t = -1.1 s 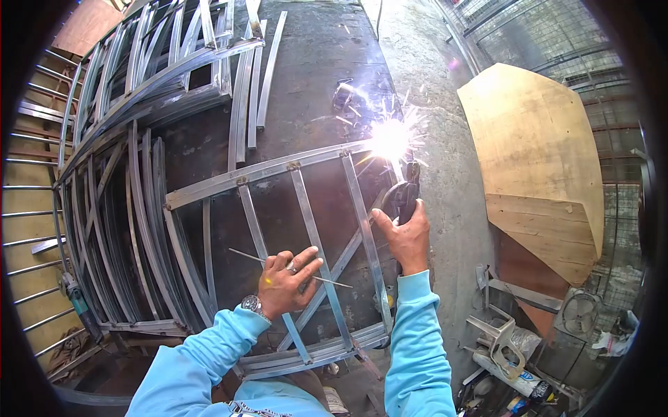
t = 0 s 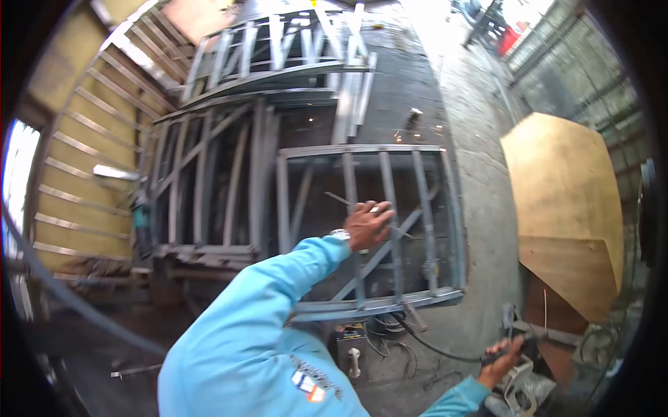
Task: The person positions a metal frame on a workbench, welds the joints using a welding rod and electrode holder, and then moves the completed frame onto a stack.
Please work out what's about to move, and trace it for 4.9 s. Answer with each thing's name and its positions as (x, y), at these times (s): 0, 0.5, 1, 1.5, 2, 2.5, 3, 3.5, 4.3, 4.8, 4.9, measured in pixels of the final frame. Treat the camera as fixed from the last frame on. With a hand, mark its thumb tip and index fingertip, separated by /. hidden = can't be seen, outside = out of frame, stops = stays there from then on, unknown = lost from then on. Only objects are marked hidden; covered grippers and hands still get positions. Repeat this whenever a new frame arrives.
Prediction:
welding electrode holder: (517, 345) (407, 411) (402, 401) (391, 389) (369, 398) (390, 395) (429, 366) (436, 314) (499, 324) (487, 327) (482, 330)
thin spare welding rod: (367, 216) (276, 302) (270, 240) (321, 244) (322, 226) (319, 222) (319, 222) (319, 222) (319, 222) (319, 222) hidden
left hand: (384, 230)/(391, 214) (297, 324)/(300, 316) (264, 258)/(264, 250) (321, 238)/(322, 223) (325, 230)/(327, 216) (350, 293)/(354, 287) (344, 324)/(349, 310) (315, 326)/(320, 310) (337, 295)/(337, 278) (362, 243)/(351, 241) (366, 230)/(359, 237)
right hand: (520, 337)/(509, 343) (419, 408)/(409, 406) (407, 396)/(405, 392) (387, 383)/(389, 383) (365, 390)/(368, 390) (383, 387)/(385, 388) (415, 359)/(417, 363) (421, 316)/(439, 315) (487, 315)/(493, 320) (478, 321)/(483, 324) (473, 323)/(477, 326)

